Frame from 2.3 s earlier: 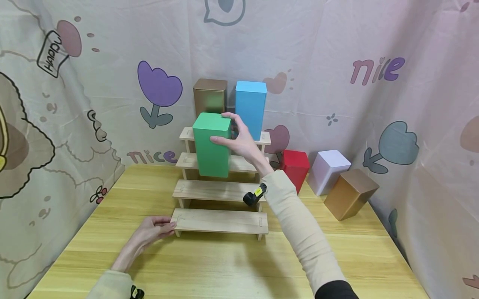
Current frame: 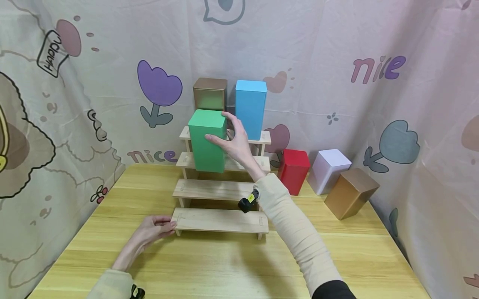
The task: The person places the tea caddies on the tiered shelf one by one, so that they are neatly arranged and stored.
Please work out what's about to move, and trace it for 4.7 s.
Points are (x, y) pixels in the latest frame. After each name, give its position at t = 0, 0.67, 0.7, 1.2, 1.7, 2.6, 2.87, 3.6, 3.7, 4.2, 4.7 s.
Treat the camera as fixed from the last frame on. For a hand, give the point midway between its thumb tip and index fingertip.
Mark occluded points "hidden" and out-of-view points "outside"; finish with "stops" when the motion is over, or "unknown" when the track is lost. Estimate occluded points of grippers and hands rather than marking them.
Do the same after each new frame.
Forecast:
right hand: (208, 123) (208, 123) (208, 123) (208, 122) (208, 123) (217, 129) (233, 140) (300, 165) (307, 169) (337, 176) (359, 182)

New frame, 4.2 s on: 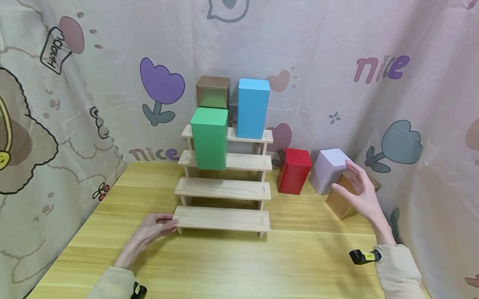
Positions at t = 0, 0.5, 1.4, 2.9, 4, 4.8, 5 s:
gold tea caddy: (350, 196) (350, 196) (351, 193) (352, 192) (348, 182) (342, 171) (339, 167)
right hand: (339, 175) (361, 181) (365, 184) (362, 182) (357, 171) (351, 157) (347, 152)

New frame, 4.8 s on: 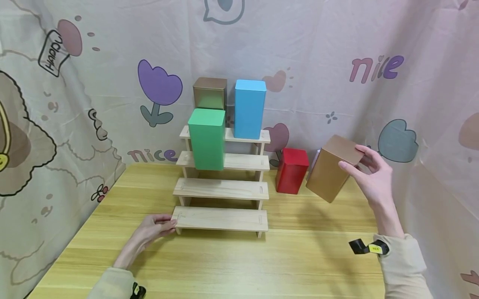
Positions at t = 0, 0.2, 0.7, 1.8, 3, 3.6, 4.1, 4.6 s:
gold tea caddy: (334, 169) (331, 164) (313, 155) (272, 145) (248, 144) stops
right hand: (346, 156) (343, 151) (324, 138) (280, 126) (252, 123) stops

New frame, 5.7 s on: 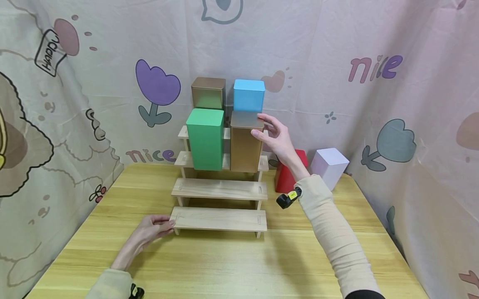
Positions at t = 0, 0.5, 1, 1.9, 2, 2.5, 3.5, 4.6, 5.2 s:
red tea caddy: (286, 175) (286, 175) (286, 175) (288, 172) (288, 172) (290, 173) (293, 178) (295, 178) (300, 173)
right hand: (251, 123) (257, 124) (285, 142) (292, 159) (292, 160) (293, 165) (297, 170) (299, 169) (305, 162)

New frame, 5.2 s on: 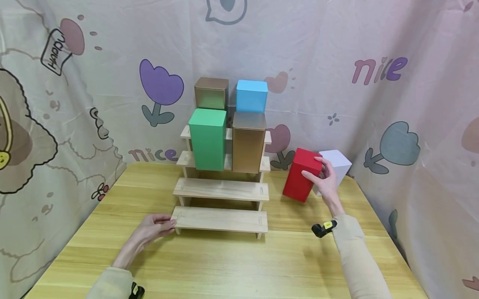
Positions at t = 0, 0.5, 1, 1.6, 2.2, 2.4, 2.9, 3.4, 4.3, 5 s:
red tea caddy: (302, 174) (304, 171) (305, 169) (306, 167) (304, 166) (300, 169) (287, 172) (268, 174) (235, 177) (215, 177)
right hand: (307, 164) (311, 159) (311, 156) (313, 152) (311, 151) (306, 152) (291, 156) (271, 160) (233, 162) (213, 164)

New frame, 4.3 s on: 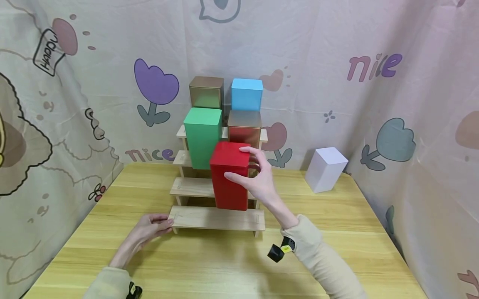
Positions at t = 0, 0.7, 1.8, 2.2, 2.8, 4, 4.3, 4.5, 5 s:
red tea caddy: (231, 176) (210, 176) (200, 176) stops
right hand: (228, 161) (208, 163) (197, 163) (196, 163) (196, 162) (197, 162) (203, 164) (214, 163) (264, 154)

